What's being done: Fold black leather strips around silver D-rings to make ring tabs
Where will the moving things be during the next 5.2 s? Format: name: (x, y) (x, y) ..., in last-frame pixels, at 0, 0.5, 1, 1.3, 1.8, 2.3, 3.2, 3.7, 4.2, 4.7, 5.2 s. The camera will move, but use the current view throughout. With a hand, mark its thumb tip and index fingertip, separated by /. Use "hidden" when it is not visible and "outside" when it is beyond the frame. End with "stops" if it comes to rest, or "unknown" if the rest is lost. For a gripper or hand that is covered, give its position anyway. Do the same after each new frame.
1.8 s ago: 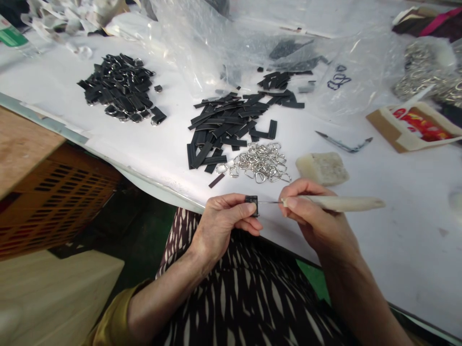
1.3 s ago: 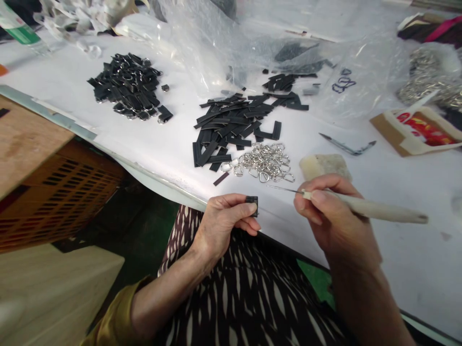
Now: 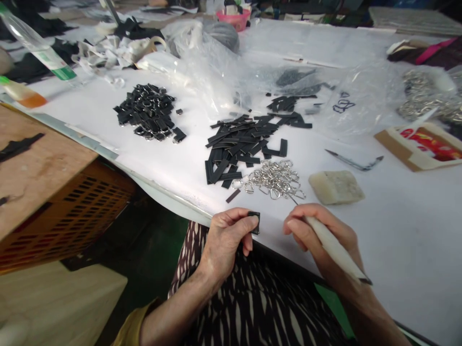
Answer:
awl with white wrapped handle: (331, 243) (327, 234) (326, 233) (337, 222) (280, 220) (277, 219) (288, 201) (291, 221) (290, 228) (284, 230) (288, 257)
folded black leather ring tab: (254, 221) (179, 154) hidden hidden hidden hidden hidden hidden hidden hidden hidden
black leather strip: hidden hidden hidden (221, 171) (245, 197) (253, 209) (256, 212) (268, 222) (261, 226) (259, 225) (256, 213)
silver D-ring: hidden hidden hidden hidden hidden hidden (276, 193) (280, 211) (273, 220) (267, 220) (256, 211)
left hand: (258, 217)/(257, 225) (184, 155)/(181, 153) (222, 173)/(223, 170) (227, 176)/(227, 177) (252, 199)/(252, 202) (261, 210)/(261, 213) (262, 213)/(266, 218) (272, 224)/(279, 231) (267, 230)/(271, 239) (262, 230)/(267, 233) (261, 216)/(264, 205)
right hand: (289, 221)/(291, 223) (291, 219)/(294, 219) (292, 216)/(294, 217) (307, 205)/(308, 208) (279, 205)/(270, 207) (275, 202)/(270, 208) (289, 190)/(278, 191) (291, 207)/(284, 212) (280, 212)/(273, 217) (274, 215)/(266, 219) (280, 233)/(280, 246)

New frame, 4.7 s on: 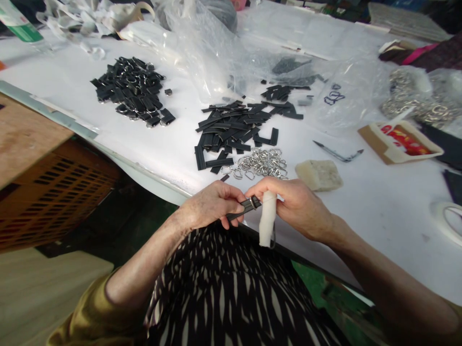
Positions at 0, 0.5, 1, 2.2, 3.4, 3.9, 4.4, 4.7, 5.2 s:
awl with white wrapped handle: (269, 211) (270, 235) (268, 235) (271, 213) (274, 210) (289, 210) (392, 217) (439, 218) (403, 193)
black leather strip: (245, 207) (243, 195) (246, 202) (248, 199) (246, 200) (245, 201) (248, 201) (254, 199) (262, 197)
silver D-ring: (253, 203) (243, 193) (247, 203) (249, 205) (248, 208) (247, 209) (250, 210) (257, 208) (265, 203)
left hand: (248, 211)/(253, 214) (247, 199)/(251, 189) (245, 194)/(244, 201) (254, 203)/(259, 204) (254, 202)/(257, 204) (252, 200)/(252, 203) (255, 200)/(256, 206) (263, 198)/(260, 202) (272, 197)/(262, 196)
right hand: (260, 197)/(252, 201) (264, 213)/(264, 225) (258, 215)/(255, 222) (256, 201)/(265, 204) (255, 201)/(268, 208) (264, 198)/(275, 205) (354, 201)/(346, 198) (366, 188)/(375, 196) (360, 177)/(361, 187)

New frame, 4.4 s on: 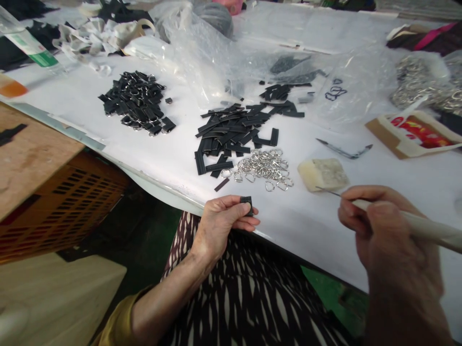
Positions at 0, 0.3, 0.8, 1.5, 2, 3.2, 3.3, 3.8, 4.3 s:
awl with white wrapped handle: (401, 219) (456, 219) (416, 192) (387, 185) (388, 205) (322, 202) (324, 205) (366, 209) (341, 224)
black leather strip: (247, 205) (254, 203) (262, 199) (262, 203) (259, 204) (253, 206) (254, 208) (247, 207) (246, 211)
silver D-ring: (249, 213) (256, 211) (265, 206) (265, 210) (261, 214) (255, 216) (256, 218) (250, 217) (247, 222)
left hand: (254, 203)/(255, 209) (262, 201)/(260, 205) (271, 200)/(262, 199) (269, 203)/(266, 207) (263, 205)/(264, 212) (258, 206)/(257, 214) (259, 207)/(258, 216) (254, 206)/(250, 212) (249, 209)/(250, 218)
right hand: (358, 202)/(349, 199) (371, 188)/(382, 196) (367, 175)/(368, 186) (349, 174)/(353, 180) (335, 194)/(340, 201) (281, 202)/(284, 204) (282, 207)/(286, 209) (322, 208)/(333, 205) (295, 205)/(299, 202)

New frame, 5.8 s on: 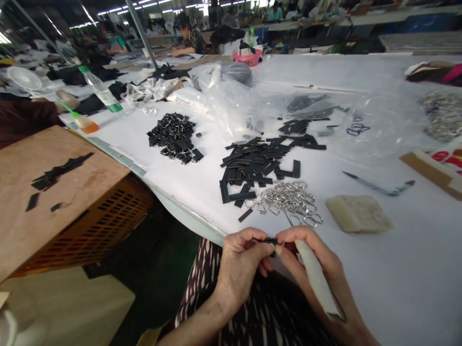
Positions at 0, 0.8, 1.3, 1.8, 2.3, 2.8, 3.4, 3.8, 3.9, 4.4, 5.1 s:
awl with white wrapped handle: (313, 269) (324, 257) (323, 260) (330, 265) (343, 253) (315, 243) (329, 283) (324, 288) (323, 287) (326, 299) (305, 291)
black leather strip: hidden hidden hidden (222, 205) (243, 218) (270, 234) (289, 259) (285, 259) (284, 259) (275, 244) (270, 238)
silver D-ring: hidden hidden hidden hidden hidden (309, 217) (296, 236) (292, 239) (291, 238) (276, 234) (270, 238)
left hand: (275, 244)/(271, 244) (236, 170)/(230, 159) (252, 188)/(248, 173) (231, 199)/(232, 195) (230, 210)/(235, 211) (275, 234)/(273, 231) (296, 259)/(298, 258) (293, 260)/(287, 232) (291, 258)/(287, 230) (281, 245)/(279, 226) (275, 241)/(277, 231)
right hand: (284, 245)/(285, 247) (291, 234)/(295, 240) (292, 237)/(294, 242) (296, 242)/(298, 244) (329, 235)/(322, 232) (318, 227)/(306, 227) (309, 253)/(309, 263) (304, 258)/(299, 260) (302, 258)/(297, 258) (303, 262)/(296, 273) (289, 259)/(284, 274)

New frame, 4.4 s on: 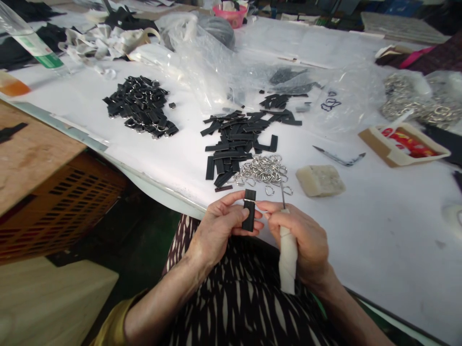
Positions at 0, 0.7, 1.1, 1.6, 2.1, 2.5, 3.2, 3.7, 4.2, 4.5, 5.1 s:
awl with white wrapped handle: (288, 248) (272, 245) (279, 243) (281, 231) (280, 228) (280, 223) (276, 220) (269, 221) (273, 220) (346, 226) (428, 226)
silver D-ring: (250, 201) (244, 205) (246, 210) (251, 211) (250, 214) (250, 215) (248, 216) (248, 216) (247, 217) (247, 218) (254, 216)
left hand: (254, 209)/(254, 194) (249, 207)/(251, 198) (247, 204)/(246, 204) (255, 212)/(259, 206) (252, 212)/(256, 211) (253, 213)/(255, 215) (253, 209)/(257, 212) (249, 208)/(254, 212) (249, 207)/(254, 211) (250, 207)/(252, 214) (259, 206)/(259, 211)
right hand: (272, 222)/(265, 232) (260, 221)/(255, 234) (259, 218)/(260, 224) (259, 211)/(262, 210) (258, 211)/(264, 209) (257, 209)/(263, 207) (255, 209)/(262, 209) (251, 209)/(258, 210) (254, 207)/(262, 209) (302, 210)/(298, 206) (377, 193)/(385, 198)

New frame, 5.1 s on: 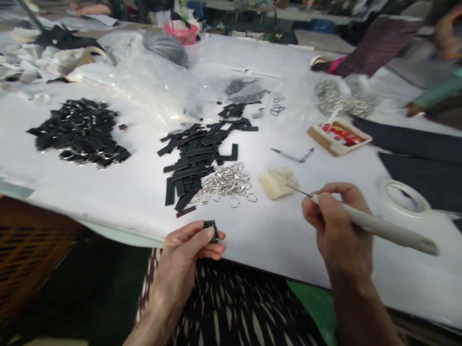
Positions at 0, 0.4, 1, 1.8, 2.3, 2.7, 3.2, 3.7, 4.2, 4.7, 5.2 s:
awl with white wrapped handle: (357, 218) (347, 199) (325, 193) (284, 219) (271, 217) (266, 220) (285, 220) (246, 242) (239, 240) (244, 234) (240, 238)
black leather strip: (211, 231) (223, 228) (227, 228) (215, 231) (212, 231) (210, 231) (209, 233) stops
silver D-ring: (215, 239) (227, 237) (232, 236) (219, 239) (216, 240) (214, 242) (213, 244) (211, 240) (209, 241) (213, 246) (211, 243)
left hand: (219, 226)/(220, 232) (231, 226)/(227, 228) (233, 225)/(230, 228) (219, 229)/(224, 233) (218, 230)/(220, 231) (216, 229)/(219, 234) (215, 231)/(218, 236) (211, 231)/(211, 230) (212, 232)/(207, 232) stops
right hand: (316, 193)/(325, 195) (310, 183)/(314, 194) (297, 181)/(300, 190) (258, 211)/(260, 221) (244, 213)/(247, 224) (238, 219)/(240, 225) (255, 216)/(259, 217) (221, 229)/(223, 227) (215, 232)/(216, 229) stops

